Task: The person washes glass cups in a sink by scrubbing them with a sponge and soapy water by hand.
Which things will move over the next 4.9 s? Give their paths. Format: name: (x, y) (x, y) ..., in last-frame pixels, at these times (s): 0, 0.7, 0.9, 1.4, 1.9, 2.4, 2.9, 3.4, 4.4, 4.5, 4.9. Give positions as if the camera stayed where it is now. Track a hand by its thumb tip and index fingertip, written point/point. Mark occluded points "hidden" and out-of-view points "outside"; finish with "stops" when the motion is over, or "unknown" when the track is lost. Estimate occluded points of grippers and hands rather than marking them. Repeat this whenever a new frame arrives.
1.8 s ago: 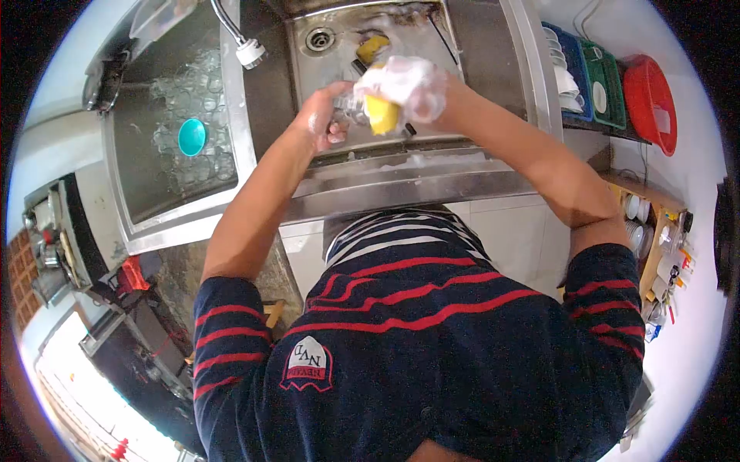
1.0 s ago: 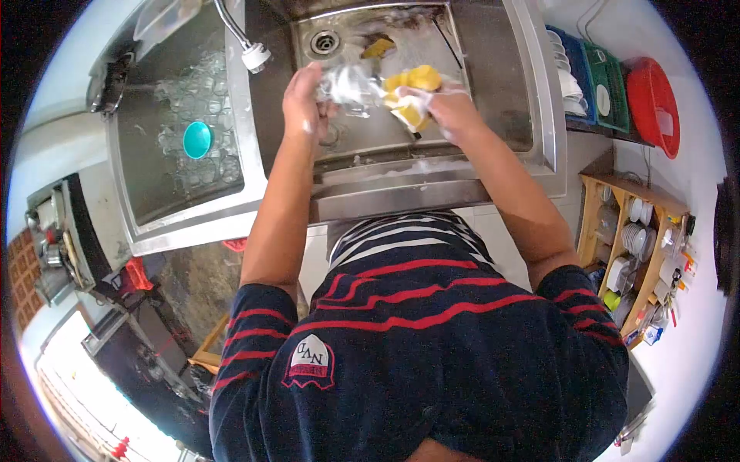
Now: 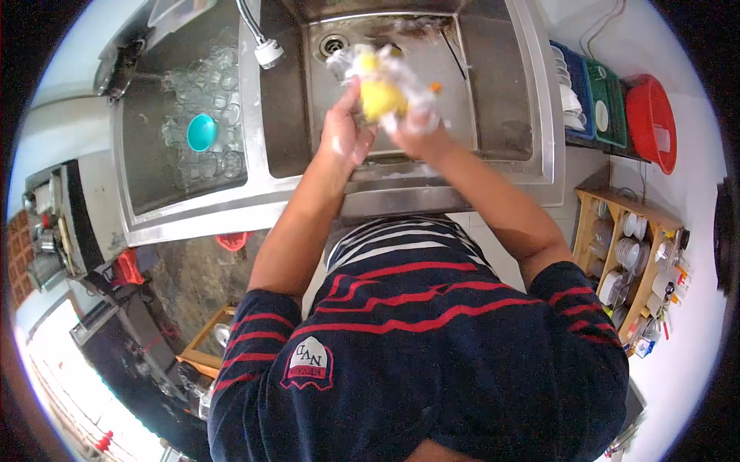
clear glass mug with handle: (355, 74) (356, 86) (364, 91) (341, 72) (355, 80) (344, 70) (369, 98) (372, 95) (347, 77) (348, 90) (339, 90)
yellow soapy sponge: (379, 92) (401, 79) (397, 72) (383, 83) (382, 65) (350, 100) (382, 43) (387, 41) (360, 106) (372, 82) (377, 109)
left hand: (354, 77)/(383, 78) (334, 76)/(369, 68) (364, 78)/(375, 78) (321, 56)/(352, 45) (332, 61)/(372, 53) (336, 76)/(358, 71) (343, 69)/(377, 70) (362, 82)/(391, 84) (333, 69)/(363, 67) (335, 71)/(363, 66) (308, 76)/(343, 62)
right hand: (377, 107)/(373, 74) (404, 71)/(410, 60) (380, 66)/(391, 54) (376, 82)/(371, 64) (379, 43)/(375, 32) (348, 88)/(354, 57) (364, 52)/(376, 43) (373, 42)/(379, 40) (360, 91)/(366, 65) (365, 80)/(369, 56) (381, 94)/(375, 90)

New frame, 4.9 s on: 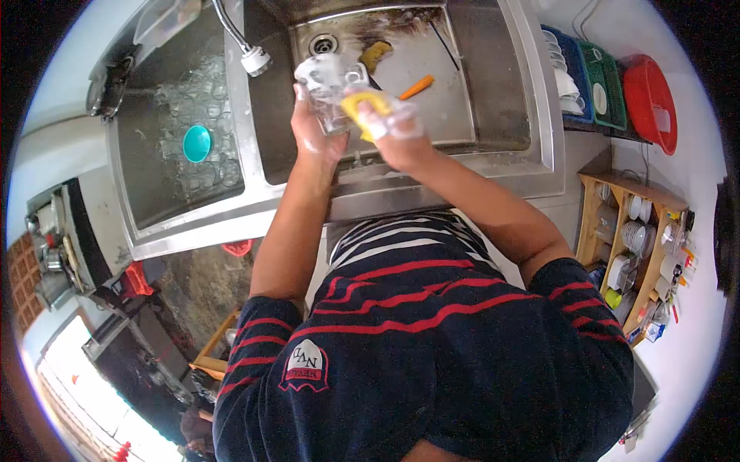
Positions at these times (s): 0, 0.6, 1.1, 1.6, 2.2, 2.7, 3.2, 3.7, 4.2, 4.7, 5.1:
clear glass mug with handle: (327, 92) (345, 94) (180, 125) (156, 184) (131, 131) (135, 91) (159, 74) hidden hidden hidden hidden
yellow soapy sponge: (365, 110) (389, 82) (376, 103) (410, 101) (419, 102) (418, 101) (428, 105) (431, 105) (413, 100) (389, 90) (455, 88)
tall clear drinking glass: hidden (324, 137) (324, 137) (324, 137) (324, 137) (324, 137) (324, 137) (324, 137) (324, 137) (324, 137) (341, 146)
left hand: (294, 81)/(329, 63) (351, 81)/(343, 78) (197, 119)/(162, 119) (166, 187)/(151, 169) (139, 132)/(125, 125) (143, 87)/(125, 88) (166, 76)/(151, 66) (178, 75)/(177, 55) (185, 77)/(178, 72) (302, 133)/(305, 110) (330, 143)/(334, 120)
right hand: (368, 95)/(362, 90) (395, 59)/(372, 62) (376, 80)/(374, 83) (415, 82)/(420, 80) (428, 80)/(428, 79) (427, 80)/(431, 80) (437, 82)/(442, 85) (439, 85)/(446, 90) (425, 79)/(427, 86) (425, 74)/(406, 67) (467, 70)/(467, 69)

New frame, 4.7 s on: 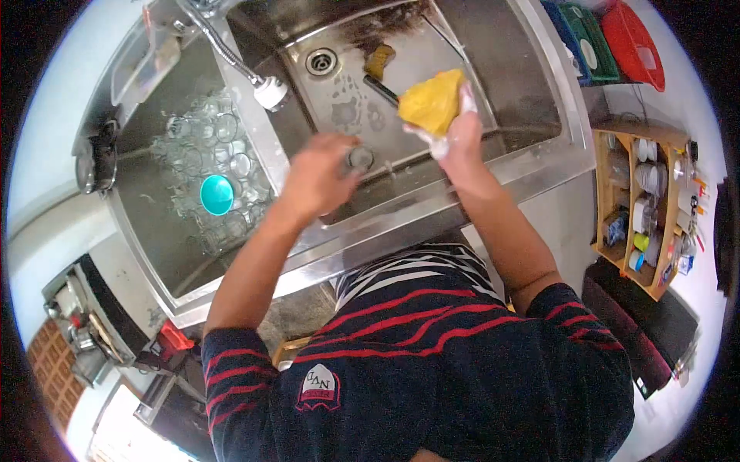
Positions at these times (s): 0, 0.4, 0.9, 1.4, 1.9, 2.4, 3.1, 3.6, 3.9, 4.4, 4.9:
yellow soapy sponge: (431, 102) (492, 89) (459, 65) (408, 103) (386, 98) (371, 101) (364, 94) (362, 85) (361, 80) stops
tall clear drinking glass: (358, 158) (376, 163) (393, 92) (393, 100) (388, 95) (380, 93) (374, 87) (385, 89) (363, 84) (378, 93) (343, 90)
left hand: (353, 165)/(350, 139) (365, 163)/(361, 138) (354, 80)/(380, 86) (356, 80)/(372, 85) (347, 65)/(366, 62) (341, 67)/(354, 62) (348, 60)/(362, 58) (350, 60)/(369, 56) (335, 61)/(352, 54) (356, 57)/(374, 54) (311, 64)/(337, 56)
right hand: (467, 81)/(442, 75) (504, 71)/(496, 66) (492, 44)/(473, 38) (428, 111)/(421, 98) (403, 138)/(381, 105) (390, 128)/(361, 94) (379, 122)/(356, 89) (388, 121)/(360, 84) (384, 104)/(355, 90) (385, 120)/(371, 69) (385, 88)/(346, 90)

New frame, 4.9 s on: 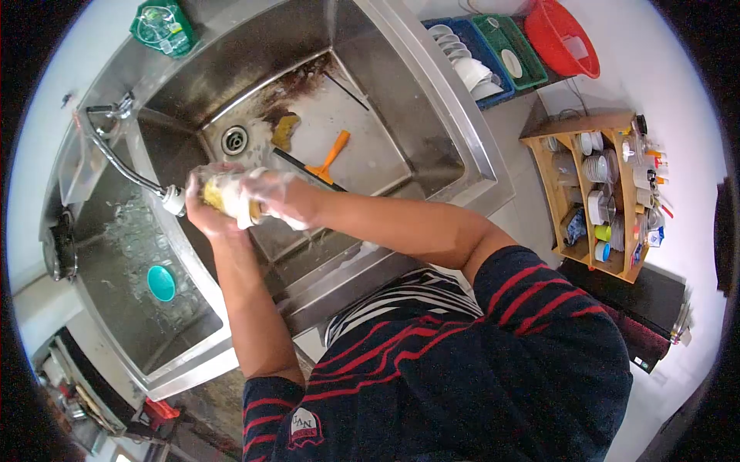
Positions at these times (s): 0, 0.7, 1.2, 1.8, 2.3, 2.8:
tall clear drinking glass: (227, 192) (238, 187) (237, 190) (221, 192) (236, 178) (237, 184)
left hand: (194, 175)/(215, 161) (208, 171)/(225, 154) (193, 180)/(210, 167) (190, 184)/(206, 169) (206, 161)/(226, 153) (201, 176)/(229, 152)
right hand: (238, 200)/(223, 198) (242, 206)/(228, 191) (249, 250)/(234, 208) (235, 214)/(226, 201) (260, 228)/(245, 195) (238, 233)/(218, 190)

